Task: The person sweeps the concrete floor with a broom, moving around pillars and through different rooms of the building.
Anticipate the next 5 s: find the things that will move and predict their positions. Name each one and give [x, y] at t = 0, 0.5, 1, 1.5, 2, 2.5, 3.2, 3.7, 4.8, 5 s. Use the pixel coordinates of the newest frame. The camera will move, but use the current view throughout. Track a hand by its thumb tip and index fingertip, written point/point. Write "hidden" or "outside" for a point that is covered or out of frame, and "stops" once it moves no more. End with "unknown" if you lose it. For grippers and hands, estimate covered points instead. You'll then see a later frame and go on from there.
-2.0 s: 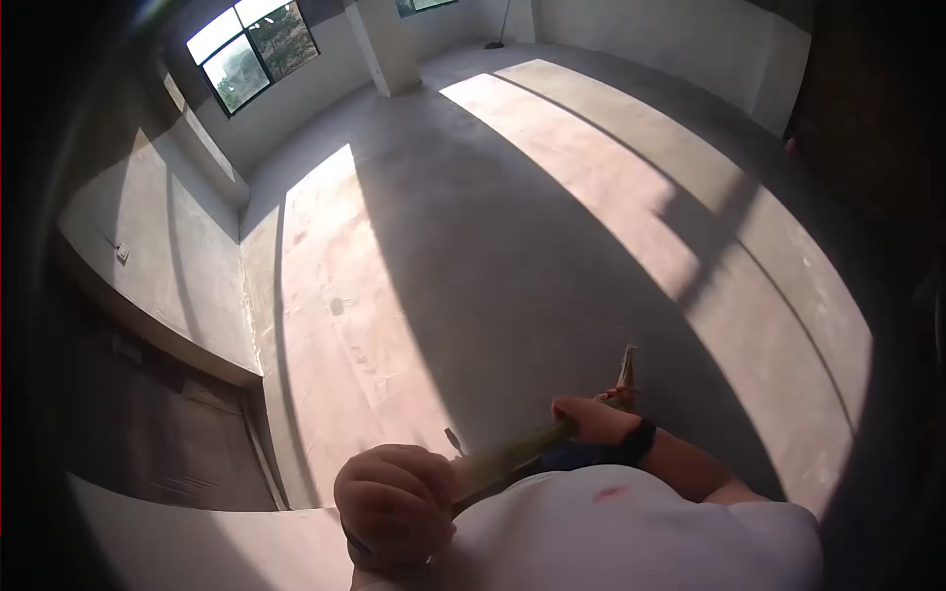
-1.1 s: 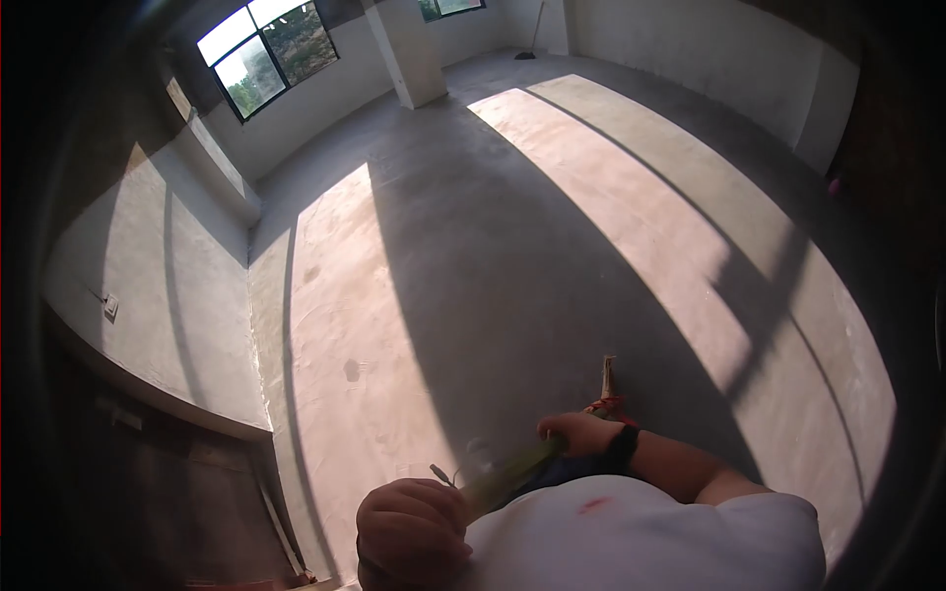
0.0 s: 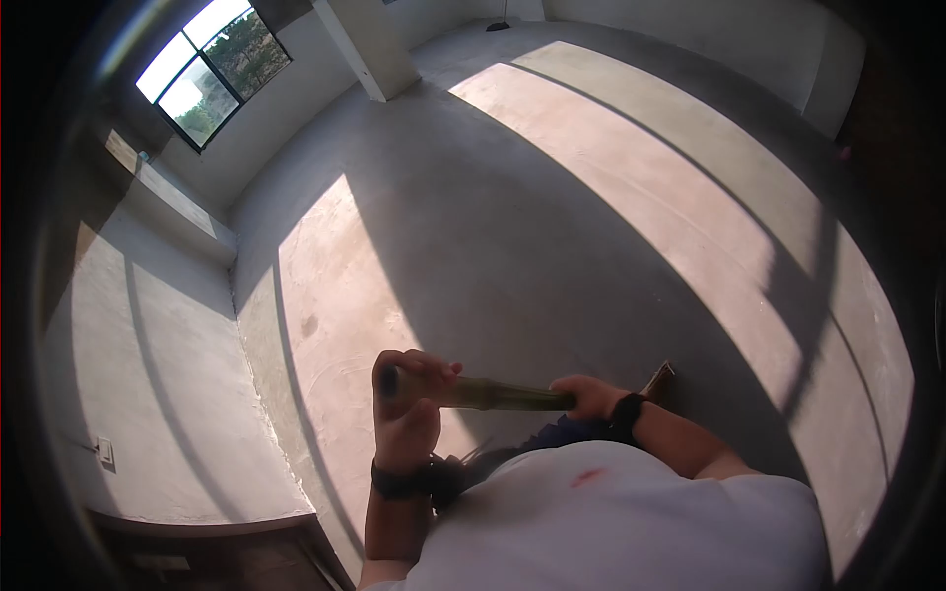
straw broom with green bamboo handle: [550, 399] [482, 220] [393, 184] [375, 155] [369, 110] [366, 105] [340, 92] [344, 83] [312, 89] [314, 86]
left hand: [428, 411]/[414, 362] [381, 189]/[362, 165] [325, 173]/[321, 158] [315, 143]/[314, 129] [336, 93]/[336, 85] [327, 94]/[327, 89] [316, 83]/[317, 79] [322, 72]/[320, 70] [294, 85]/[292, 81] [295, 80]/[294, 81]
right hand: [568, 412]/[553, 399] [515, 274]/[504, 266] [433, 223]/[428, 218] [414, 187]/[410, 184] [394, 138]/[386, 138] [391, 126]/[387, 128] [357, 111]/[355, 110] [360, 102]/[357, 102] [326, 101]/[324, 101] [329, 97]/[328, 97]

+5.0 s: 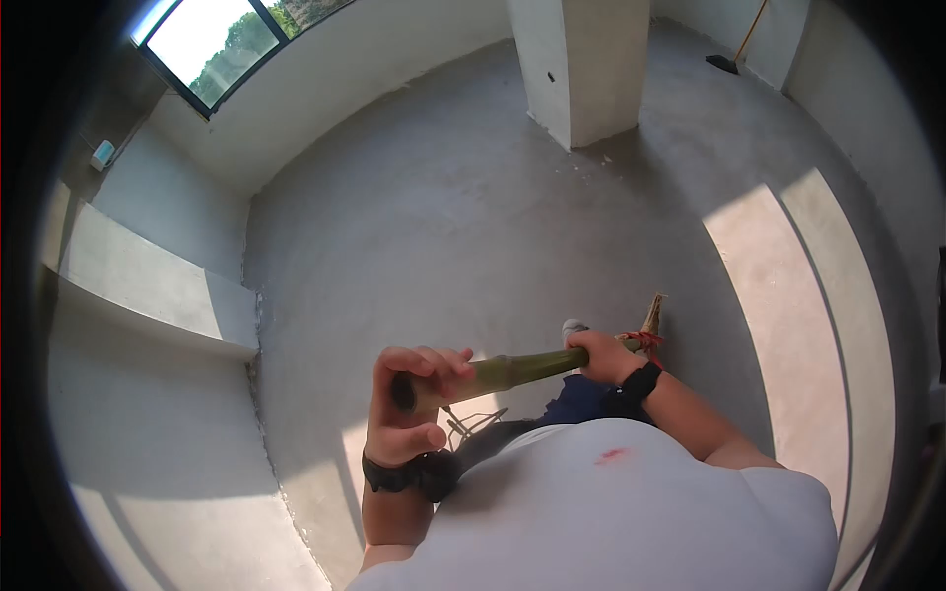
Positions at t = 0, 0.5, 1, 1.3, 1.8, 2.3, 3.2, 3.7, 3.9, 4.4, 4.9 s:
straw broom with green bamboo handle: [556, 362] [540, 140] [459, 120] [404, 90] [424, 77] [408, 36] [382, 21] [398, 14] [400, 7] [400, 10] [384, 10]
left hand: [452, 434]/[426, 387] [511, 119]/[510, 86] [403, 92]/[396, 86] [355, 84]/[353, 74] [375, 63]/[380, 52] [370, 20]/[374, 17] [355, 16]/[353, 13] [380, 2]/outside outside [379, 3]/[379, 1] [370, 1]/outside
right hand: [581, 362]/[572, 355] [541, 192]/[538, 185] [490, 162]/[481, 159] [429, 118]/[424, 115] [452, 104]/[446, 103] [426, 60]/[421, 59] [397, 35]/[394, 35] [411, 31]/[407, 32] [410, 22]/[405, 23] [415, 21]/[412, 23] [395, 21]/[392, 22]

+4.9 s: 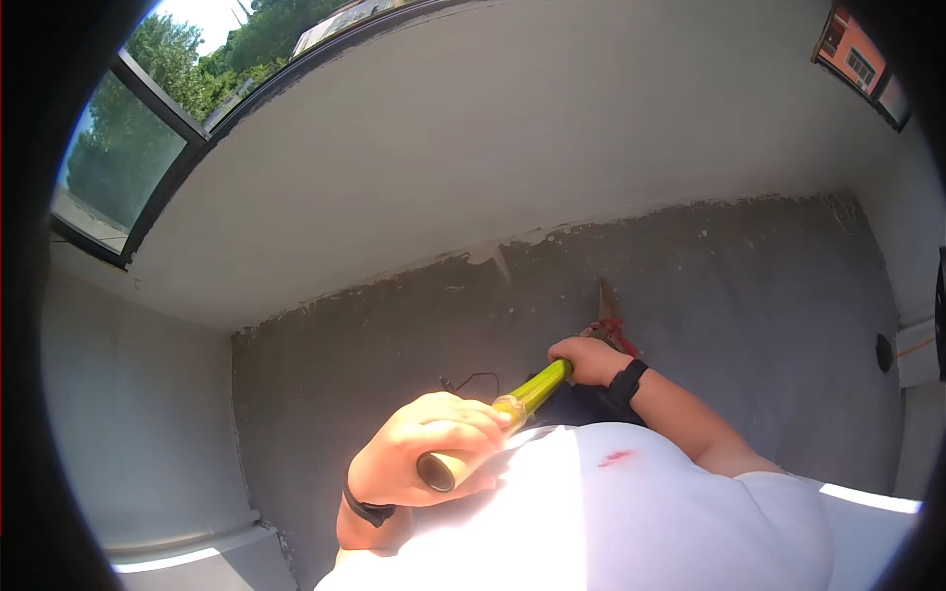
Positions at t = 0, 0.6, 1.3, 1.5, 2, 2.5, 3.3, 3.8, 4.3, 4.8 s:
straw broom with green bamboo handle: [550, 378] [471, 211] [344, 307] [380, 302] [466, 224] [687, 244] [744, 210] [717, 219] [768, 131] [804, 145]
left hand: [494, 487]/[491, 459] [424, 195]/[402, 178] [313, 340]/[274, 339] [372, 291]/[346, 302] [519, 92]/[521, 92] [748, 148]/[762, 151] [753, 112]/[768, 111] [720, 111]/[735, 105] [753, 63]/[762, 61] [812, 142]/[818, 143]
right hand: [566, 372]/[554, 366] [504, 242]/[489, 247] [388, 302]/[381, 313] [407, 302]/[405, 314] [473, 264]/[477, 272] [637, 283]/[647, 290] [702, 253]/[708, 253] [678, 269]/[687, 264] [741, 166]/[747, 166] [783, 153]/[779, 152]

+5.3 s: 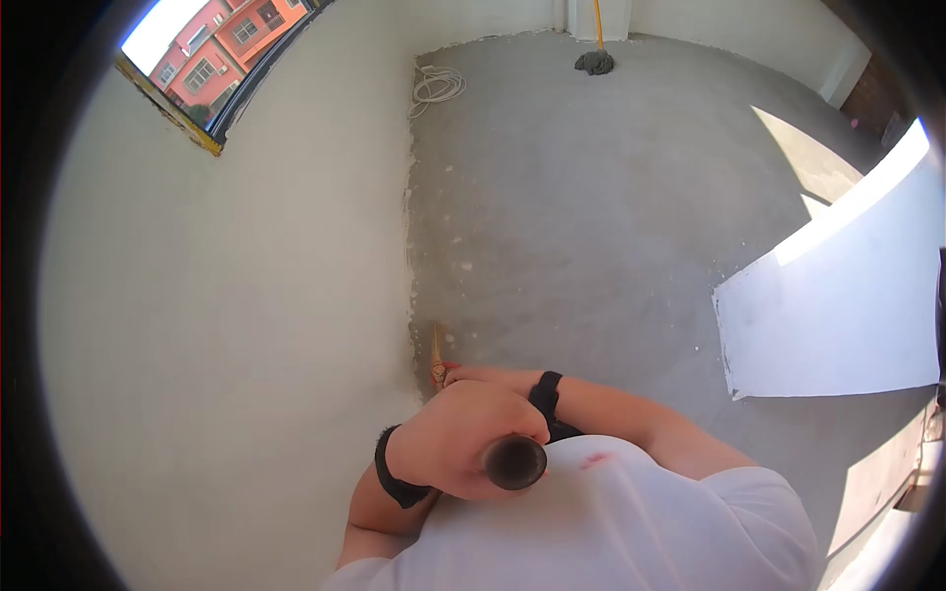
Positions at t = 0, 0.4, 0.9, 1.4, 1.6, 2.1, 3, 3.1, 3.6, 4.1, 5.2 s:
straw broom with green bamboo handle: [473, 406] [507, 245] [473, 199] [496, 136] [532, 124] [513, 127] [483, 84] [491, 78] [537, 51] [580, 9] [647, 8]
left hand: [535, 473]/[534, 447] [482, 244]/[489, 202] [469, 276]/[466, 253] [489, 207]/[493, 201] [512, 200]/[510, 199] [500, 197]/[499, 193] [485, 128]/[496, 128] [490, 122]/[499, 120] [526, 92]/[526, 94] [580, 43]/[587, 45] [635, 34]/[634, 35]
right hand: [459, 413]/[440, 386] [533, 270]/[523, 237] [497, 102]/[498, 96] [523, 34]/[507, 36] [568, 24]/[560, 28] [551, 37]/[548, 29] [506, 27]/[513, 16] [529, 29]/[535, 18] [576, 9]/[578, 5] outside outside

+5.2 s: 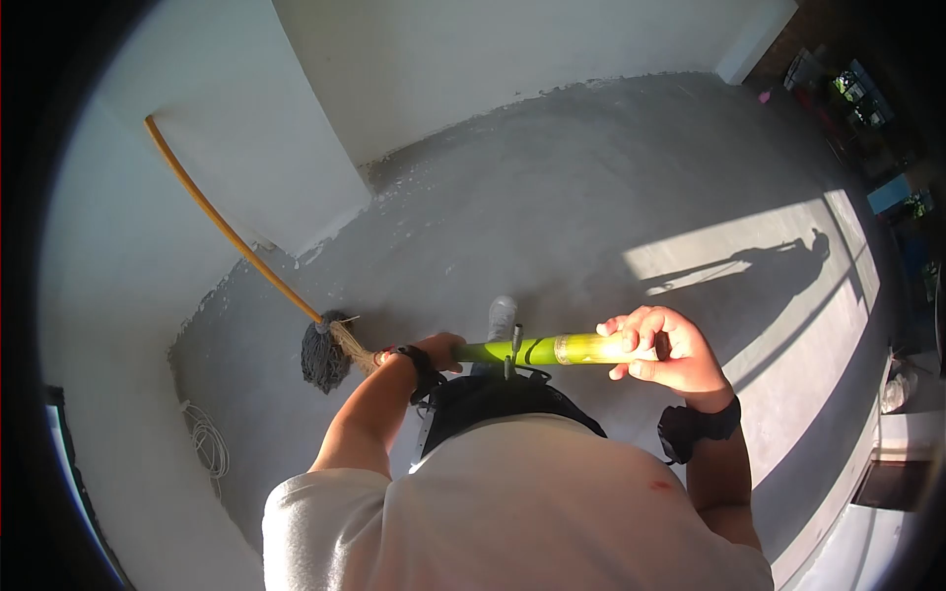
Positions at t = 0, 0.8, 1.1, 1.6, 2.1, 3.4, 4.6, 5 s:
straw broom with green bamboo handle: [482, 352] [589, 102] [607, 86] [611, 78] [646, 36] [706, 43] [715, 33] [728, 40]
left hand: [462, 373]/[461, 359] [578, 145]/[579, 140] [576, 127]/[581, 124] [577, 124]/[575, 121] [628, 64]/[630, 65] [690, 59]/[692, 60] [703, 49]/[703, 49] [714, 55]/[714, 55]
right hand: [628, 373]/[648, 356] [688, 86]/[695, 66] [711, 80]/[716, 64] [674, 47]/[677, 41] [698, 22]/[702, 14] [743, 40]/[748, 36] [746, 27]/[748, 27] [756, 35]/[759, 36]

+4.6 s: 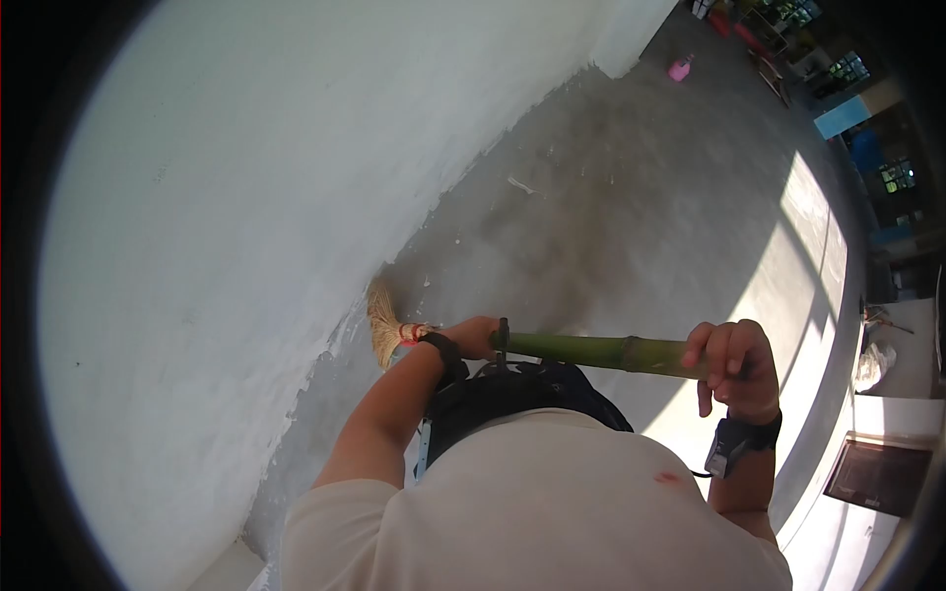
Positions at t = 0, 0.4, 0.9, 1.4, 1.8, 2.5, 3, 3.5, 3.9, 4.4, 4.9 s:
straw broom with green bamboo handle: [523, 343] [613, 231] [660, 132] [693, 80] [700, 90] [695, 64] [703, 35] [711, 42] [743, 65] [753, 69] [761, 65]
left hand: [495, 357]/[499, 342] [559, 271]/[561, 262] [616, 171]/[621, 167] [663, 111]/[668, 109] [659, 120]/[660, 118] [673, 94]/[669, 92] [694, 61]/[694, 60] [695, 62]/[693, 60] [725, 82]/[723, 81] [731, 80]/[731, 79] [749, 81]/[750, 82]
right hand: [712, 395]/[733, 372] [764, 230]/[773, 214] [775, 133]/[787, 123] [793, 100]/[800, 93] [777, 92]/[782, 86] [756, 56]/[760, 53] [757, 24]/[765, 25] [762, 44]/[768, 41] [788, 74]/[793, 70] [793, 82]/[798, 80] [796, 63]/[802, 63]

